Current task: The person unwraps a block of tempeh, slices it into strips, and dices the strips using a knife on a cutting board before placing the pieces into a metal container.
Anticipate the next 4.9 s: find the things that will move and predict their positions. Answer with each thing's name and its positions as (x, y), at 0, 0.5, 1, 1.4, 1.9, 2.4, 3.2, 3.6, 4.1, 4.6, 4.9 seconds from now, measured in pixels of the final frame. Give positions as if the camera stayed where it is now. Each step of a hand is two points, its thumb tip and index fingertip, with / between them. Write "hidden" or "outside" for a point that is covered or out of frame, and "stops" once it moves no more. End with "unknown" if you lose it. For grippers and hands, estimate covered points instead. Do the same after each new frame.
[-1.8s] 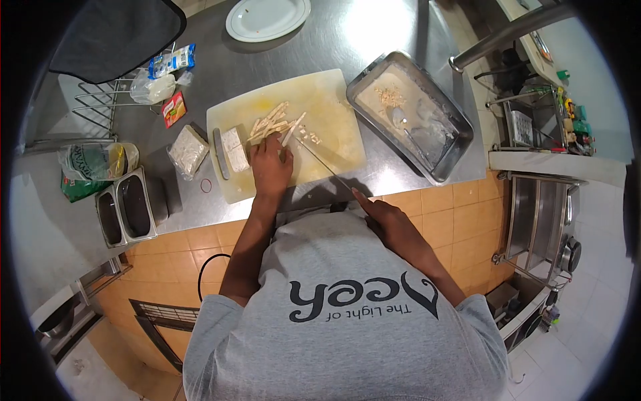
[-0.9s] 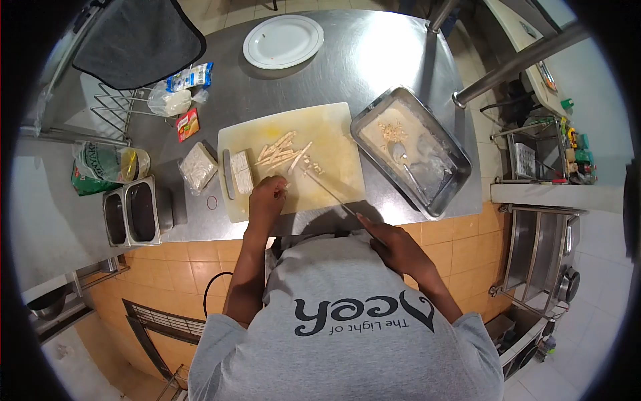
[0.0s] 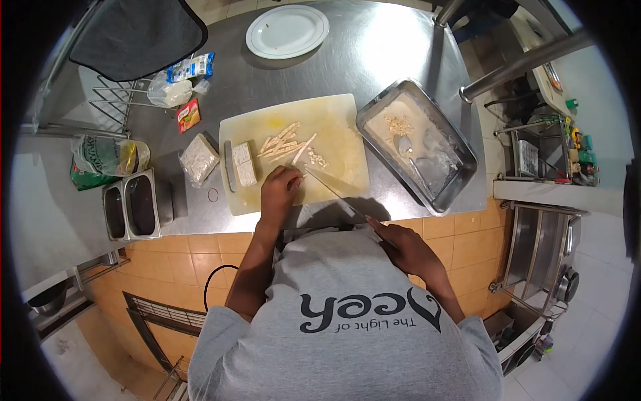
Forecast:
thin tempeh strip: (303, 148) (303, 148) (303, 148) (303, 148) (295, 152) (299, 150) (300, 167) stops
left hand: (299, 180)/(299, 175) (301, 178)/(300, 174) (299, 177)/(298, 173) (290, 167)/(288, 162) (280, 166)/(277, 164) (293, 162)/(288, 149) (297, 173)/(297, 166) (302, 174)/(302, 170) (299, 174)/(298, 169) stops
right hand: (382, 245)/(368, 215) (380, 244)/(366, 215) (382, 243)/(366, 214) (381, 245)/(364, 216) (378, 234)/(366, 203) (374, 232)/(365, 201) (377, 237)/(364, 206) (377, 239)/(363, 207) (375, 236)/(360, 206) (370, 231)/(355, 204) (374, 237)/(358, 208)

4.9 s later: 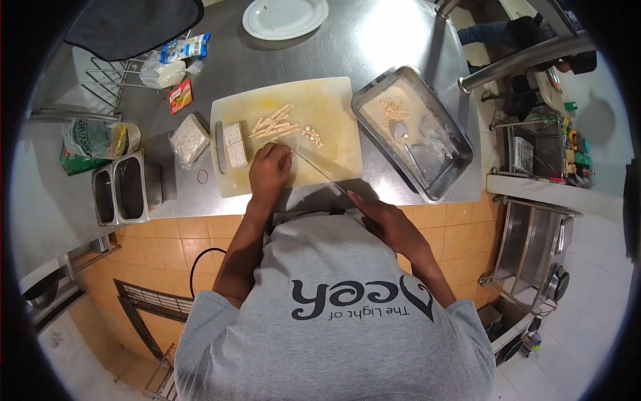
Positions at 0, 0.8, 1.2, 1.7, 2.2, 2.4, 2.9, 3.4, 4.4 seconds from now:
left hand: (290, 156)/(287, 153) (283, 163)/(284, 155) (284, 161)/(285, 154) (284, 160)/(284, 155) (281, 163)/(281, 157) stops
right hand: (367, 222)/(351, 192) (363, 220)/(347, 192) (357, 216)/(343, 189) (360, 221)/(345, 192) (356, 216)/(340, 188) (359, 219)/(342, 191) (355, 213)/(338, 190) (356, 221)/(341, 192) (361, 219)/(340, 192)

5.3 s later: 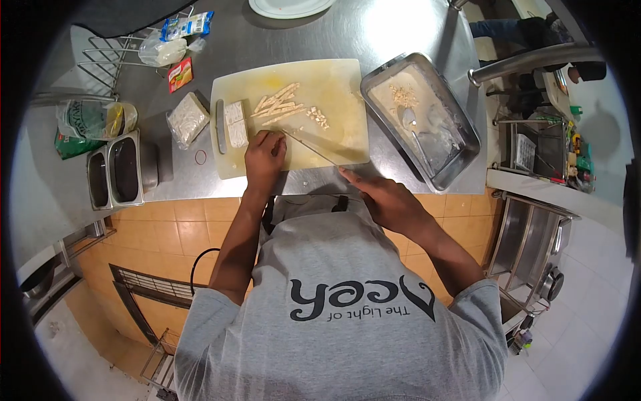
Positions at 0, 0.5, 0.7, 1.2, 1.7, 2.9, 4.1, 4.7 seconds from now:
kitchen knife: (319, 155) (312, 153) (313, 153) (314, 160) (312, 156) (309, 160) (307, 159) (304, 159)
thin tempeh strip: (283, 135) (283, 136) (281, 137) (280, 138) (277, 139) (275, 141) stops
left hand: (283, 142)/(282, 136) (281, 145)/(281, 136) (277, 147)/(278, 137) (278, 144)/(276, 137) (274, 150)/(274, 143) (272, 152)/(274, 141) (268, 153)/(270, 143) (269, 152)/(270, 144)
right hand: (368, 197)/(342, 169) (360, 192)/(334, 167) (360, 194)/(334, 166) (359, 200)/(334, 171) (357, 196)/(333, 168) (355, 201)/(329, 172) (352, 201)/(329, 173) (349, 199)/(325, 171)

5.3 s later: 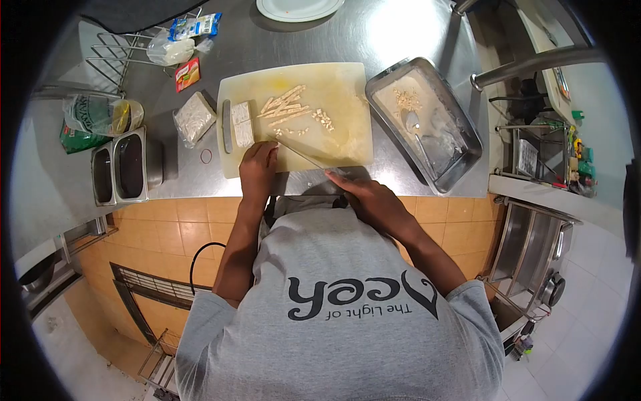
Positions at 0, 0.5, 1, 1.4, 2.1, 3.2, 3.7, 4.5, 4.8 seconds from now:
kitchen knife: (311, 160) (310, 163) (309, 165) (305, 163) (304, 166) (354, 138) (349, 149) (362, 146) (366, 148)
left hand: (275, 151)/(274, 144) (273, 152)/(273, 146) (273, 152)/(271, 146) (272, 153)/(269, 147) (271, 152)/(267, 147) (277, 150)/(276, 138) (316, 157)/(296, 129) (329, 142)/(314, 115) (328, 139)/(317, 112)
right hand: (352, 199)/(329, 171) (354, 202)/(330, 174) (354, 205)/(329, 175) (346, 200)/(321, 171) (350, 205)/(324, 176) (382, 190)/(373, 163) (380, 196)/(369, 172) (390, 197)/(383, 171) (391, 200)/(387, 173)

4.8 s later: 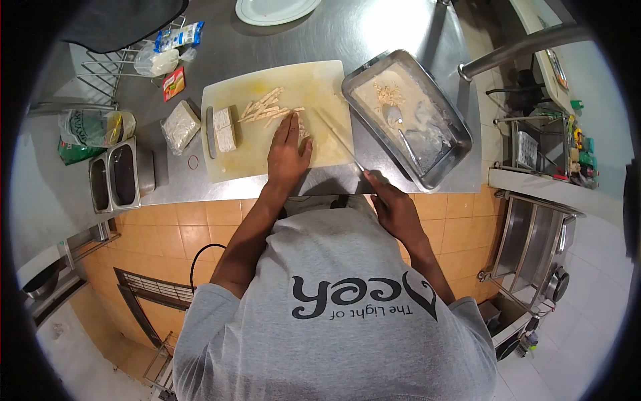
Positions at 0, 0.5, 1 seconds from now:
left hand: (308, 140)/(294, 113) (307, 137)/(304, 115) (296, 145)/(303, 132)

